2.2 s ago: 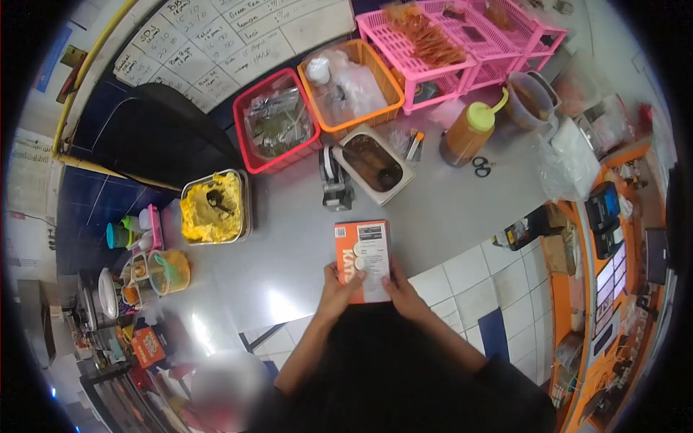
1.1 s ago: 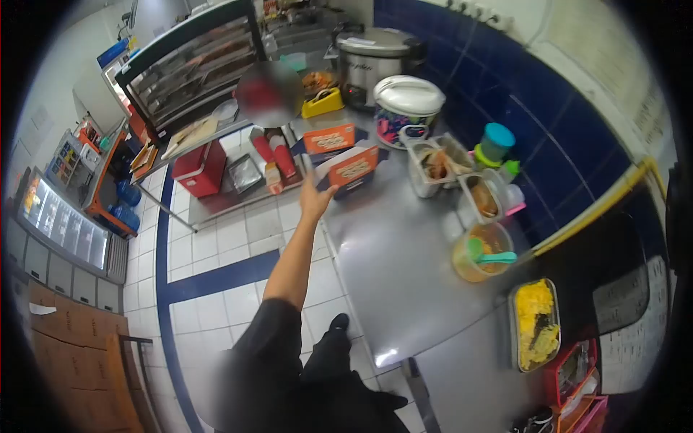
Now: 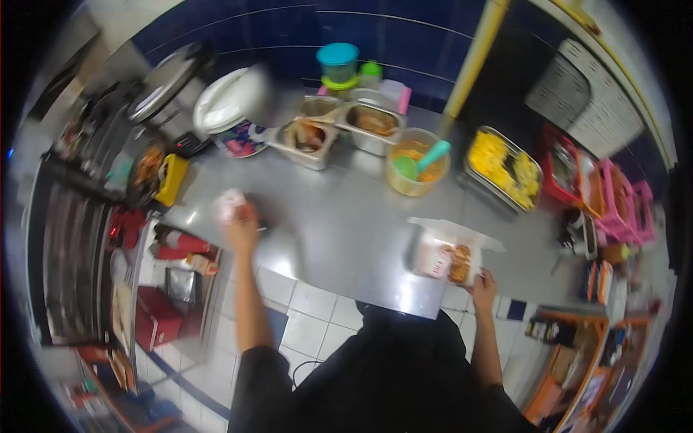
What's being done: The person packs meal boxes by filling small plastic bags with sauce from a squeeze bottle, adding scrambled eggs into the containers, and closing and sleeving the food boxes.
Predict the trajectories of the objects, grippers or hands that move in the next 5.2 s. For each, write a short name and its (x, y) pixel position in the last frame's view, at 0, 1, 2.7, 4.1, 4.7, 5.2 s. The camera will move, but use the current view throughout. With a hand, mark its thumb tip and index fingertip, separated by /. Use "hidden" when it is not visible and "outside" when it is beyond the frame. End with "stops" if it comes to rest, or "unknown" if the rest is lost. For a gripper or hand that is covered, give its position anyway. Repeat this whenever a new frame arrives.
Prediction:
open meal box with rice and chicken: (449, 258) (512, 251) (527, 250) stops
open meal box with rice and chicken: (238, 210) (463, 247) (478, 246) stops
left hand: (249, 210)/(247, 212) (427, 239)/(423, 243) (478, 374)/(471, 367) unknown
right hand: (478, 275)/(479, 267) (527, 250)/(521, 246) (500, 367)/(499, 361) unknown

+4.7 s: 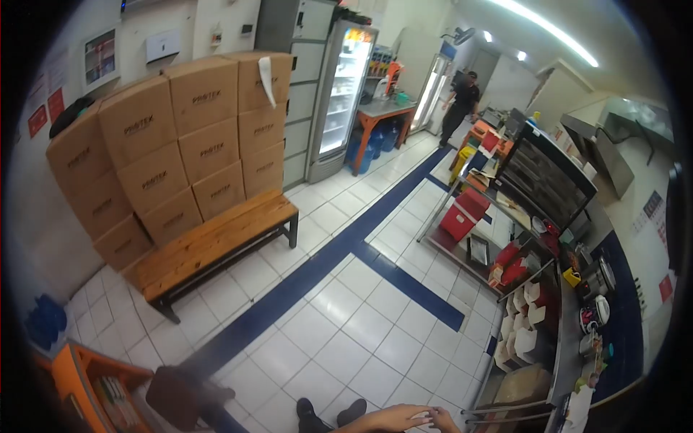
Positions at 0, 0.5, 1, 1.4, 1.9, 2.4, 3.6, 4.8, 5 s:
left hand: (422, 423)/(428, 411) (411, 335)/(412, 328) (397, 289)/(399, 293) (365, 260)/(373, 267) (381, 295)/(388, 304) outside unknown
right hand: (429, 409)/(427, 409) (406, 373)/(404, 379) (398, 337)/(397, 342) (367, 348)/(364, 356) (343, 395)/(338, 398) outside unknown

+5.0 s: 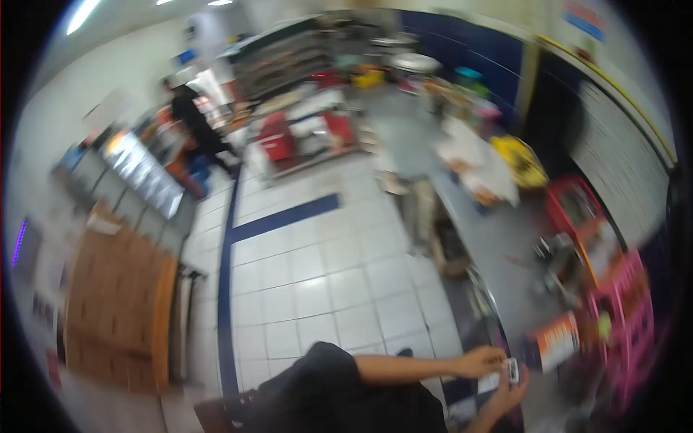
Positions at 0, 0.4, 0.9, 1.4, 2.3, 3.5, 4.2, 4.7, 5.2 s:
white paper receipt: (499, 376) (482, 272) (520, 217) (517, 226) (516, 234) stops
thin red stick: (518, 261) (518, 261) (518, 261) (518, 261) (518, 261) (539, 254) (538, 244) (529, 253) hidden
left hand: (502, 367)/(503, 365) (483, 266)/(481, 265) (516, 214)/(516, 213) (513, 222)/(514, 216) (514, 226)/(517, 217) (550, 255)/(546, 260) (551, 244)/(546, 250) (535, 248)/(536, 251) (528, 251)/(527, 246)
right hand: (507, 370)/(522, 363) (515, 254)/(523, 255) (537, 228)/(550, 236) (532, 210)/(534, 219) (537, 251)/(532, 260) (589, 318)/(590, 321) (591, 330)/(595, 327) stops

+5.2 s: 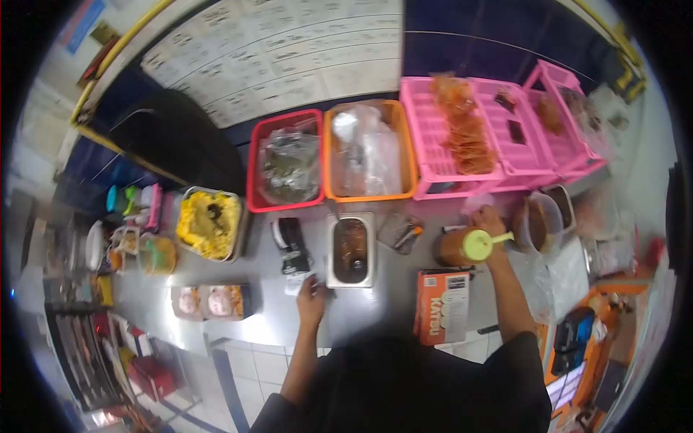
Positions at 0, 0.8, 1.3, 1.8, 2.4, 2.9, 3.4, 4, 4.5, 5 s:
small clear plastic bag: (476, 204) (481, 206) (482, 204) (483, 205) hidden hidden hidden hidden hidden (302, 341)
left hand: (321, 286)/(314, 276) (340, 272)/(327, 265) (346, 275)/(343, 272) (402, 285)/(395, 279) (360, 324)/(358, 321) (353, 337)/(351, 331) (389, 411)/(388, 392) (327, 366)/(332, 358) (294, 363)/(305, 358) (299, 350)/(291, 344)
right hand: (472, 224)/(474, 219) (476, 227)/(480, 217) (482, 224)/(484, 213) (477, 226)/(480, 221) (394, 261)/(397, 248) (356, 299)/(353, 280) (353, 344)/(339, 323) (344, 329)/(336, 306) (319, 334)/(323, 316) (313, 346)/(313, 336)

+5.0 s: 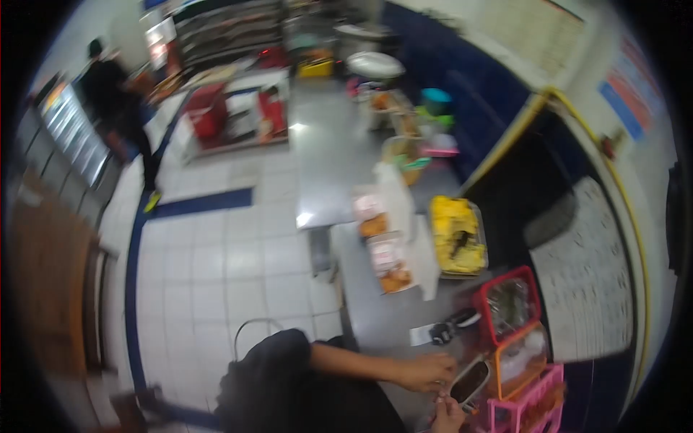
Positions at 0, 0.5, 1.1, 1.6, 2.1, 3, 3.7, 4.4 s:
small clear plastic bag: (445, 390) (429, 399) (413, 409) (425, 392) (412, 392) outside outside outside
left hand: (442, 392)/(445, 384) (438, 396)/(432, 396) (431, 394)/(424, 397) (422, 393)/(418, 388) (415, 387)/(414, 392) outside outside outside
right hand: (442, 398)/(443, 393) (430, 398)/(428, 396) (426, 401)/(426, 400) (421, 401)/(424, 399) (401, 402)/(406, 403) outside outside outside

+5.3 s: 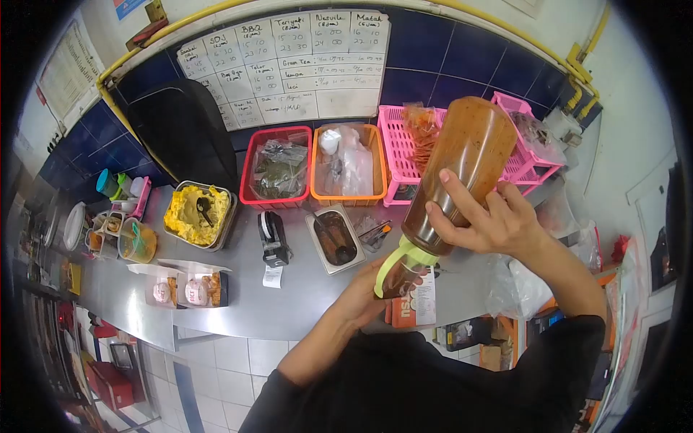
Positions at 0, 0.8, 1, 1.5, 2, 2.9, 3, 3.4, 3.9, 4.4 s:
small clear plastic bag: (397, 281) (398, 274) (399, 274) (408, 270) (402, 265) (376, 299) (364, 312) (314, 346) (241, 338) (189, 314)
sauce squeeze bottle with green cap: (457, 182) (463, 178) (463, 180) (467, 184) (452, 203) (414, 221) stops
left hand: (394, 258)/(415, 252) (395, 246)/(420, 242) (397, 246)/(420, 244) (407, 242)/(426, 240) (396, 240)/(418, 244) (361, 302)/(373, 292) (354, 310)/(367, 300) (310, 345)/(313, 337) (236, 340)/(240, 336) (183, 306)/(187, 304)
right hand: (461, 204)/(438, 201) (474, 192)/(442, 193) (474, 197)/(442, 197) (476, 201)/(446, 200) (460, 224)/(447, 196) (392, 306)/(387, 293) (379, 317)/(372, 305) (321, 341)/(318, 334) (243, 338)/(236, 316) (258, 321)/(254, 299)

